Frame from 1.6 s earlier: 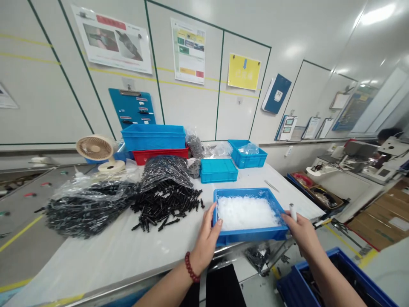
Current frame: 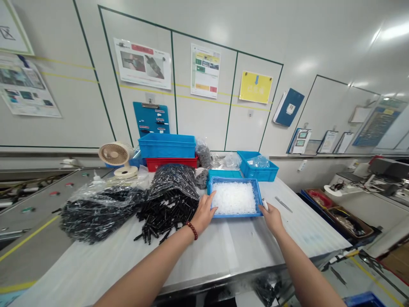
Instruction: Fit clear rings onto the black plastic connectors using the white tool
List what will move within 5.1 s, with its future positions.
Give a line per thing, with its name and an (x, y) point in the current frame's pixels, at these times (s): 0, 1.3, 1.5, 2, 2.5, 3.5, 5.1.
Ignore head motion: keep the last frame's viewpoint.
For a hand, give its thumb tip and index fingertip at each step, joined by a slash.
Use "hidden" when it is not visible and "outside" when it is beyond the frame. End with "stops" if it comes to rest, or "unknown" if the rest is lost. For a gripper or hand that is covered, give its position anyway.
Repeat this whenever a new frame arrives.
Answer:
white ring-fitting tool with metal shaft: (265, 206) (205, 212) (197, 209) (202, 217) (201, 223) (199, 229) hidden
black plastic connector: hidden (197, 229) (189, 219) (184, 215) (189, 221) (190, 226) hidden
left hand: (215, 206)/(217, 191) (196, 225)/(195, 228) (190, 221)/(192, 220) (181, 215)/(185, 213) (185, 219)/(188, 223) (188, 226)/(192, 226) unknown
right hand: (260, 204)/(261, 210) (203, 214)/(202, 218) (195, 210)/(193, 215) (199, 216)/(207, 222) (198, 223)/(204, 229) (197, 229)/(200, 235) unknown

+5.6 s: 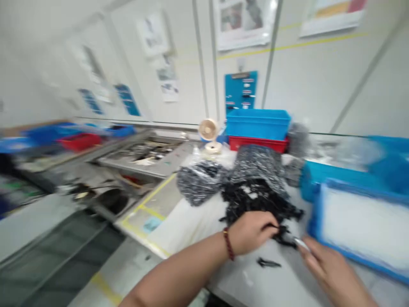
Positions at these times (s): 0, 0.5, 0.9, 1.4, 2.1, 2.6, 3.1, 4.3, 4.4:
white ring-fitting tool with metal shaft: (304, 247) (308, 253) (308, 253) (300, 261) (303, 260) (309, 257) (305, 251) (301, 257) (301, 257)
black plastic connector: (275, 227) (289, 238) (289, 239) (288, 248) (290, 247) (286, 242) (261, 275) stops
black plastic connector: hidden hidden hidden hidden hidden hidden (264, 240) (286, 246) (287, 246)
left hand: (279, 233)/(281, 233) (282, 235)/(282, 238) (280, 235)/(280, 239) (289, 253)/(289, 255) (288, 248)/(293, 253) (279, 244)/(285, 248) (259, 238)/(257, 241) (286, 249)/(290, 251) (286, 248)/(290, 251)
right hand: (291, 239)/(293, 249) (306, 253)/(314, 268) (305, 252)/(311, 267) (297, 259)/(305, 273) (298, 258)/(307, 273) (301, 253)/(313, 271) (304, 252)/(304, 262) (301, 260)/(304, 272) (300, 260)/(305, 272)

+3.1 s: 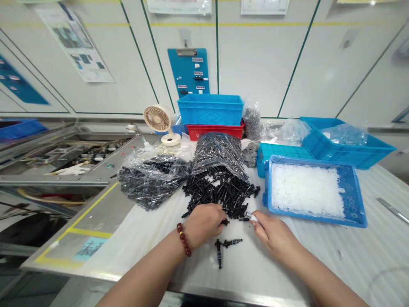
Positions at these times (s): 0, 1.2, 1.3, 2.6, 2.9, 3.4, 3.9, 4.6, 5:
white ring-fitting tool with metal shaft: (255, 220) (252, 226) (252, 226) (254, 221) (253, 218) (253, 222) (253, 223) (251, 225) (249, 231)
black plastic connector: (224, 222) (239, 222) (240, 222) (221, 241) stops
black plastic connector: hidden hidden hidden hidden (232, 212) (239, 214) (235, 210) (238, 221) (236, 226)
left hand: (219, 222)/(218, 225) (239, 224)/(243, 224) (239, 224)/(243, 224) (237, 218)/(235, 215) (229, 215)/(231, 214) (233, 215)/(240, 216) (238, 213)/(240, 213) (237, 222)/(240, 223) (240, 233)/(241, 227)
right hand: (254, 221)/(254, 229) (252, 228)/(255, 236) (252, 228)/(255, 236) (254, 222)/(252, 225) (254, 220)/(253, 228) (253, 223)/(255, 233) (253, 225)/(256, 234) (254, 227)/(253, 233) (251, 233)/(252, 240)

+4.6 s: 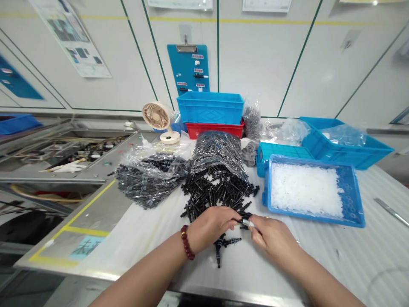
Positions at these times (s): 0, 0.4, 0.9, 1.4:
left hand: (237, 221)/(240, 222) (239, 232)/(241, 226) (239, 226)/(241, 224) (238, 224)/(241, 226)

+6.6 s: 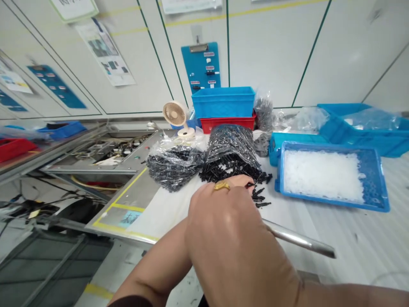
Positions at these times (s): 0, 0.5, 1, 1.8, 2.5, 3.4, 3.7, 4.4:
white ring-fitting tool with metal shaft: hidden hidden hidden (269, 190) (266, 198) (264, 212) (261, 208) (264, 211)
black plastic connector: hidden (254, 186) (247, 184) (236, 181) (243, 191) (251, 206) (248, 203) (251, 205)

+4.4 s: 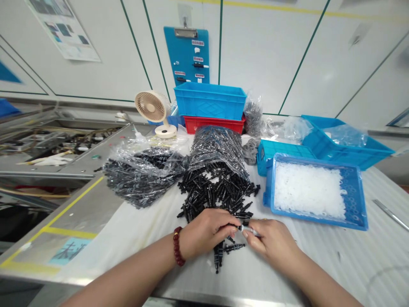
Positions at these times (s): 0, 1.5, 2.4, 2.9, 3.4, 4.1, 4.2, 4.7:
white ring-fitting tool with metal shaft: (250, 231) (249, 218) (249, 234) (245, 227) (250, 232) (249, 223) (242, 225) (244, 233)
black plastic connector: (237, 227) (215, 241) stops
black plastic connector: hidden (230, 206) (236, 231) (231, 223) (236, 229) (227, 231) stops
left hand: (237, 227)/(242, 230) (227, 206)/(235, 205) (238, 236)/(232, 232) (235, 226)/(236, 224) (238, 233)/(238, 231) (236, 237)/(232, 230) (238, 234)/(235, 228) (235, 238)/(231, 233)
right hand: (245, 230)/(257, 241) (252, 221)/(257, 231) (246, 233)/(253, 242) (251, 230)/(245, 234) (245, 232)/(255, 241) (252, 226)/(251, 229) (247, 229)/(245, 229) (240, 237)/(253, 237)

